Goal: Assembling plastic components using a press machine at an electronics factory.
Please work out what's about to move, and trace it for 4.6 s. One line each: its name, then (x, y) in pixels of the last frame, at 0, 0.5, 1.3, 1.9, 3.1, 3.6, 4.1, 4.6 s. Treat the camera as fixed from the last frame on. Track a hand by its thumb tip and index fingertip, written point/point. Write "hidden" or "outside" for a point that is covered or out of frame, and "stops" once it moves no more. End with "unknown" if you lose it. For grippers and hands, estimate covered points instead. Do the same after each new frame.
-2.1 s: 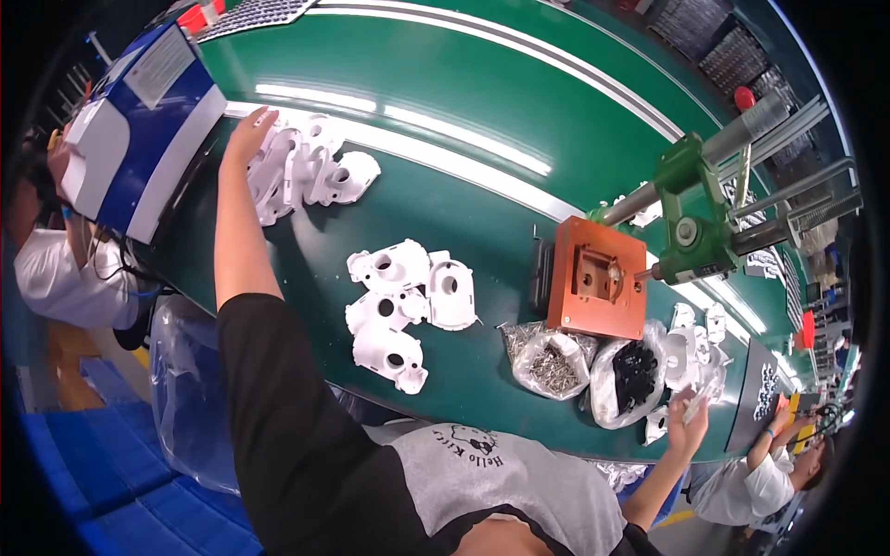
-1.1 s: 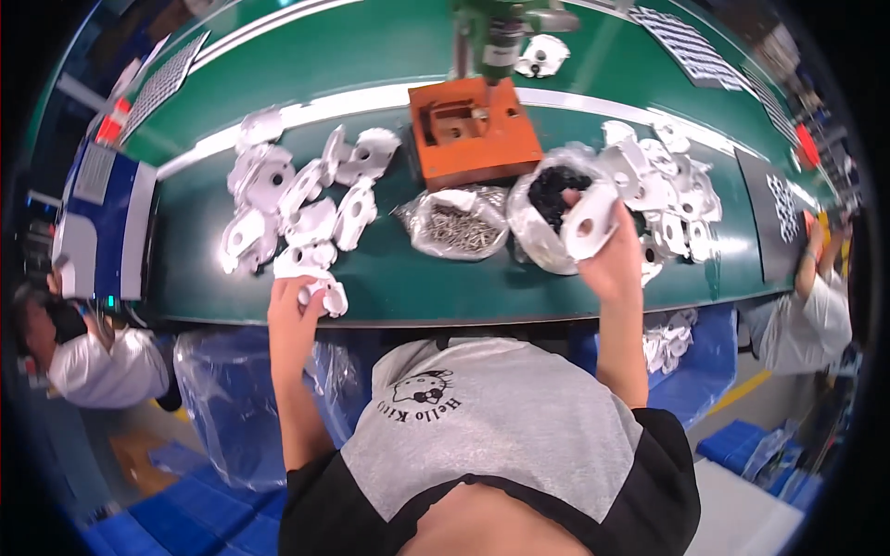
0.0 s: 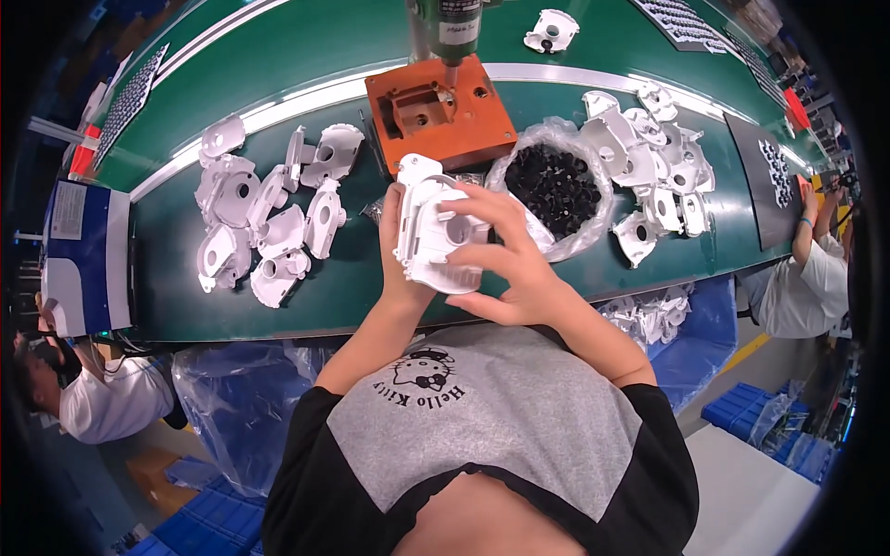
white plastic housing half: (452, 236) (443, 235) (465, 202) (435, 114) (429, 112) (444, 111) (445, 118) (446, 118)
white plastic housing half with tube: (417, 215) (418, 223) (451, 189) (432, 101) (427, 99) hidden hidden hidden
small black plastic piece: hidden hidden hidden (573, 172) (470, 100) hidden hidden hidden
left hand: (421, 205)/(429, 176) (413, 214)/(426, 184) (398, 202)/(422, 205) (417, 133)/(414, 121) (441, 167)/(422, 125) (445, 165)/(424, 122) (445, 162)/(419, 128) (445, 163)/(417, 127)
right hand: (454, 298)/(435, 262) (449, 298)/(427, 245) (453, 251)/(441, 206) (570, 171)/(570, 163) (470, 90)/(473, 90) (462, 80)/(475, 91) (460, 83)/(470, 93) (459, 81)/(465, 62)

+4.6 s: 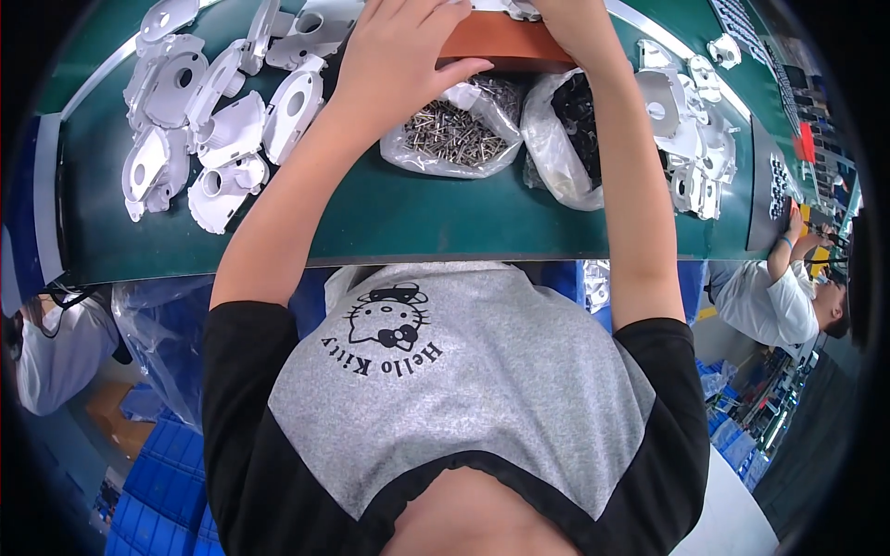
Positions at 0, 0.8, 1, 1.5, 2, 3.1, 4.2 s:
small metal pin: hidden hidden (480, 152) (484, 144) (554, 2) hidden hidden
right hand: outside (495, 147)/(490, 133) (489, 159)/(486, 146) (493, 148)/(497, 146) (565, 3)/(555, 3) outside outside

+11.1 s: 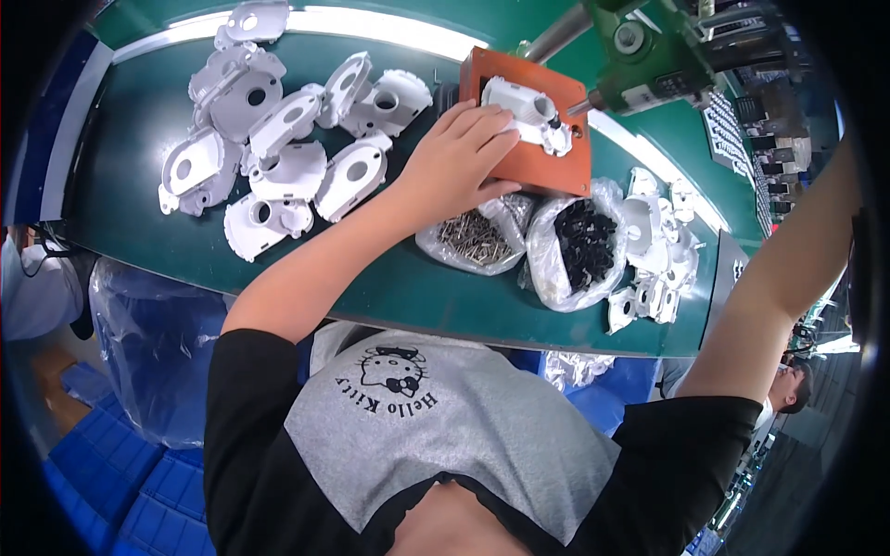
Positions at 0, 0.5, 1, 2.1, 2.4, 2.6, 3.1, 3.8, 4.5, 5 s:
white plastic housing half: (526, 125) (516, 115) (527, 124) (609, 169) (580, 157) (543, 37) (663, 71) stops
white plastic housing half with tube: (528, 107) (521, 98) (534, 109) (599, 145) (581, 130) (510, 7) (606, 23) stops
white plastic housing half with tube: (345, 88) (345, 88) (345, 88) (345, 88) (345, 88) (345, 88) (356, 69) (598, 296) (547, 266) (584, 234)
white plastic housing half: (622, 309) (622, 309) (622, 309) (622, 309) (622, 309) (622, 309) (609, 300) (544, 277) (512, 258) (557, 229)
metal press lever: hidden outside outside (718, 78) (687, 49) (687, 49) hidden hidden hidden hidden
left hand: (510, 184)/(514, 136) (498, 183)/(503, 131) (505, 193)/(514, 142) (507, 117)/(519, 74) (492, 79)/(484, 60) (410, 3)/outside (346, 69)/(330, 46) (527, 195)/(567, 196) (483, 157)/(500, 175) (517, 233)/(504, 212)

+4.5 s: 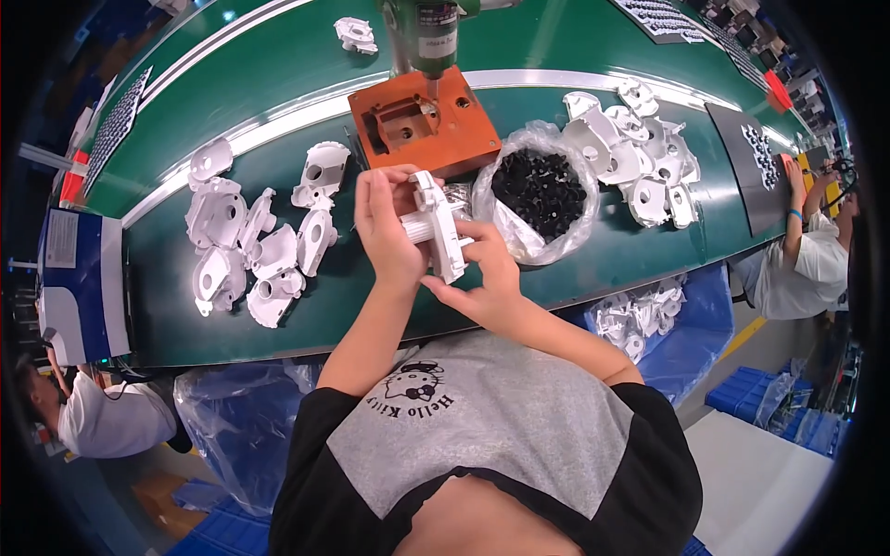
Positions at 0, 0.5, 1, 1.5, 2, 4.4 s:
white plastic housing half with tube: (427, 227) (458, 182) (427, 183) (425, 109) (415, 110) (405, 104)
white plastic housing half: (448, 236) (476, 191) (431, 195) (433, 120) stops
small black plastic piece: hidden hidden hidden (533, 199) (539, 168) (442, 105)
left hand: (368, 174)/(397, 178) (435, 214)/(424, 203) (415, 206)/(401, 193) (417, 135)/(407, 123) (419, 135)/(416, 124) (452, 165)/(431, 125)
right hand: (423, 287)/(451, 255) (456, 238)/(480, 211) (503, 223)/(504, 203) (531, 205)/(534, 200) (538, 175)/(540, 168) unknown

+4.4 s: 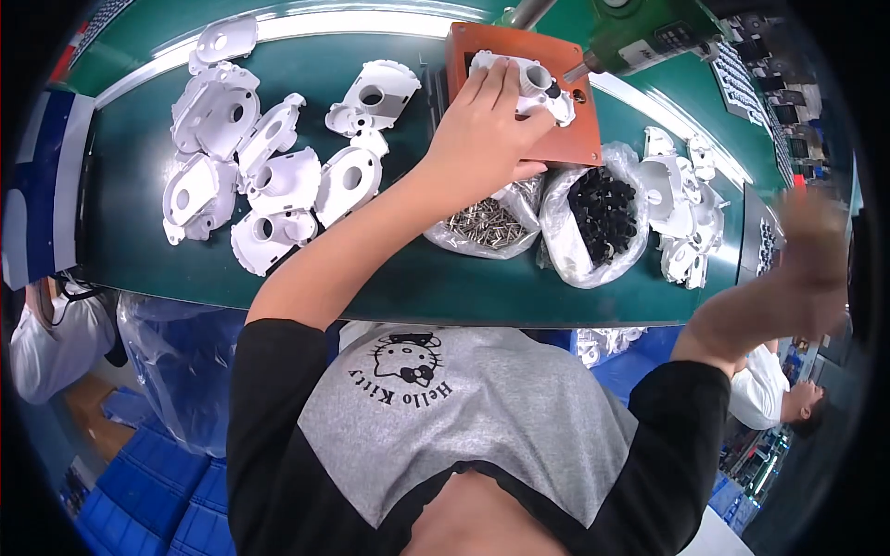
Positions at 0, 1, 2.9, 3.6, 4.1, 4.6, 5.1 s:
white plastic housing half with tube: (528, 83) (524, 98) (565, 94) (569, 110) outside outside outside
white plastic housing half: (535, 103) (532, 120) (572, 116) (576, 132) outside outside outside
white plastic housing half: (697, 271) (697, 271) (697, 271) (697, 271) (697, 271) (697, 271) (692, 306)
white plastic housing half with tube: (375, 97) (375, 97) (375, 97) (375, 97) (375, 97) (375, 97) (380, 122)
metal press lever: hidden hidden (744, 154) (776, 99) (757, 46) stops
left hand: (531, 163)/(534, 113) (534, 175)/(538, 123) (524, 169)/(527, 115) (513, 95)/(525, 54) outside (390, 74)/(383, 48) (382, 86)/(370, 51)

